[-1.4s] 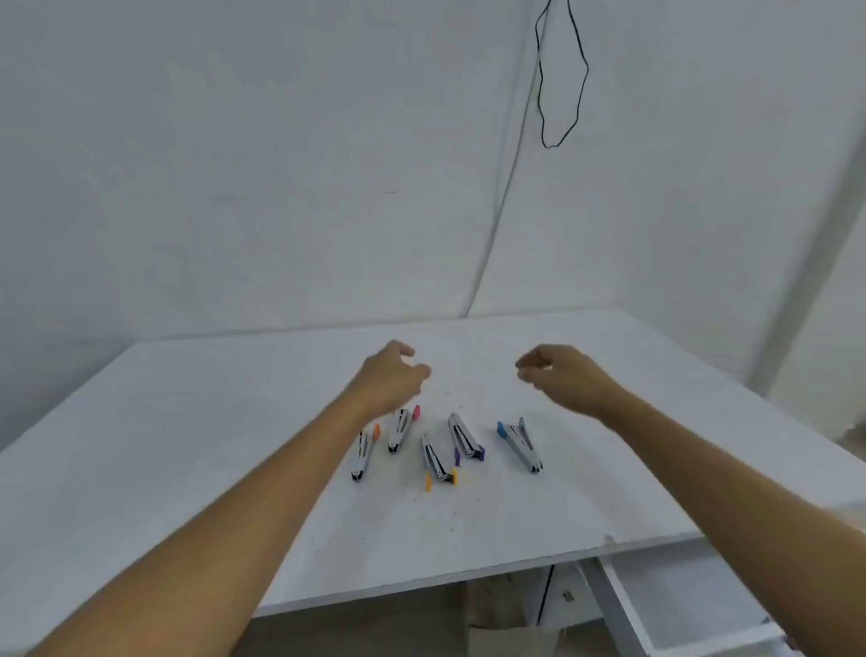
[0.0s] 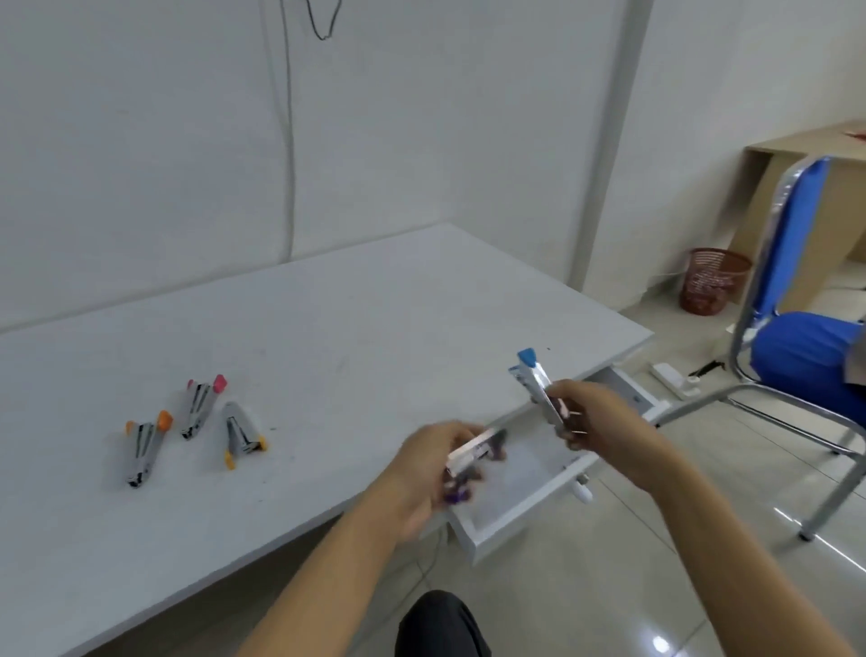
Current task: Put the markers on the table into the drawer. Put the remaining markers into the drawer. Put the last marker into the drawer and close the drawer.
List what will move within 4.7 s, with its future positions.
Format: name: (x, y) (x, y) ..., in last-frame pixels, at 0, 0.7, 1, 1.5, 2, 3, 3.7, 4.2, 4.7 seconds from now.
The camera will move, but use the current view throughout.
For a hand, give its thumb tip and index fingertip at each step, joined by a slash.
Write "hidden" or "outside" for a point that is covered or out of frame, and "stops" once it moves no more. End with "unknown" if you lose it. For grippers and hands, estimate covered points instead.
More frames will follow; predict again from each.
blue-tipped stapler: (541, 390) (585, 421) (591, 414) stops
purple-tipped stapler: (471, 463) (531, 452) (530, 426) (561, 413) stops
yellow-tipped stapler: (240, 433) (240, 433) (240, 433) (240, 433) (301, 430) (432, 422) (529, 427) (540, 435) (540, 435)
pink-tipped stapler: (202, 405) (202, 405) (202, 405) (202, 405) (202, 405) (323, 404) (515, 453) (519, 448) (514, 446)
left hand: (475, 447)/(505, 442) (539, 450)/(533, 451) (534, 438)/(539, 447) (549, 450)/(561, 443) (273, 425)/(272, 397) (328, 404)/(304, 387) (517, 460)/(515, 470) (516, 457)/(517, 461) (319, 462)/(347, 445)
right hand: (546, 394)/(532, 410) (604, 393)/(593, 388) (629, 399)/(602, 383) (605, 399)/(579, 391) (360, 399)/(363, 381) (429, 416)/(432, 435) (534, 435)/(544, 432) (590, 429)/(565, 432) (364, 426)/(344, 425)

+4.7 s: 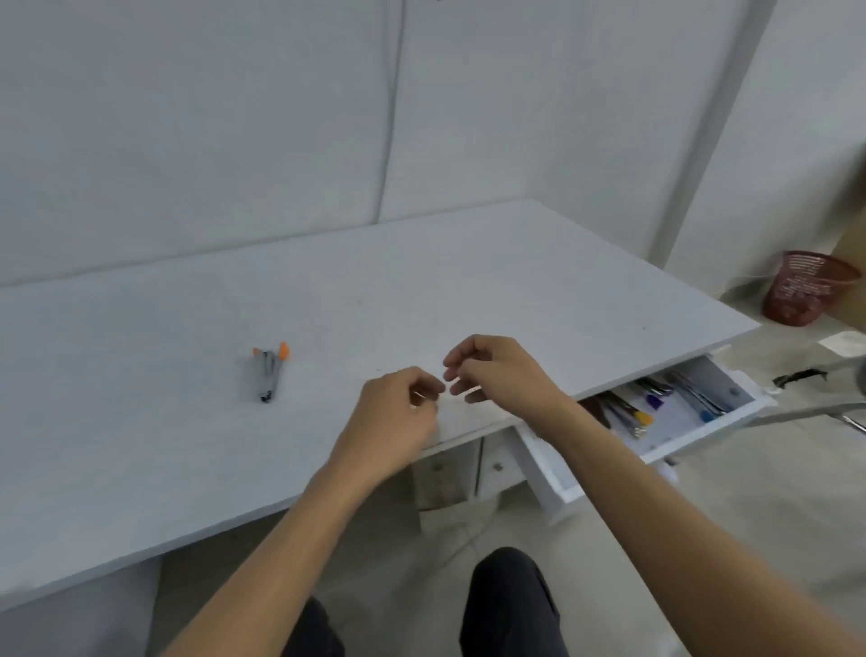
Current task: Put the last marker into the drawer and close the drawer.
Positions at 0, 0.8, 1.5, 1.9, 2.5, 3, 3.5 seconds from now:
orange-tipped stapler: (271, 373) (283, 369) (609, 452) (570, 419) (571, 422) hidden hidden
white desk drawer: (647, 431) (647, 431) (647, 431) (647, 431) (627, 432) (564, 423) (561, 418)
left hand: (426, 397)/(449, 386) (227, 417)/(240, 390) (532, 386)/(533, 360) (549, 376)/(557, 347) (548, 376)/(557, 348) (548, 375)/(558, 348) (528, 380)/(546, 362)
right hand: (466, 371)/(448, 367) (301, 382)/(293, 374) (626, 468)/(614, 465) (599, 433)/(587, 432) (608, 472)/(666, 442) (564, 404)/(578, 379) (569, 431)/(551, 418)

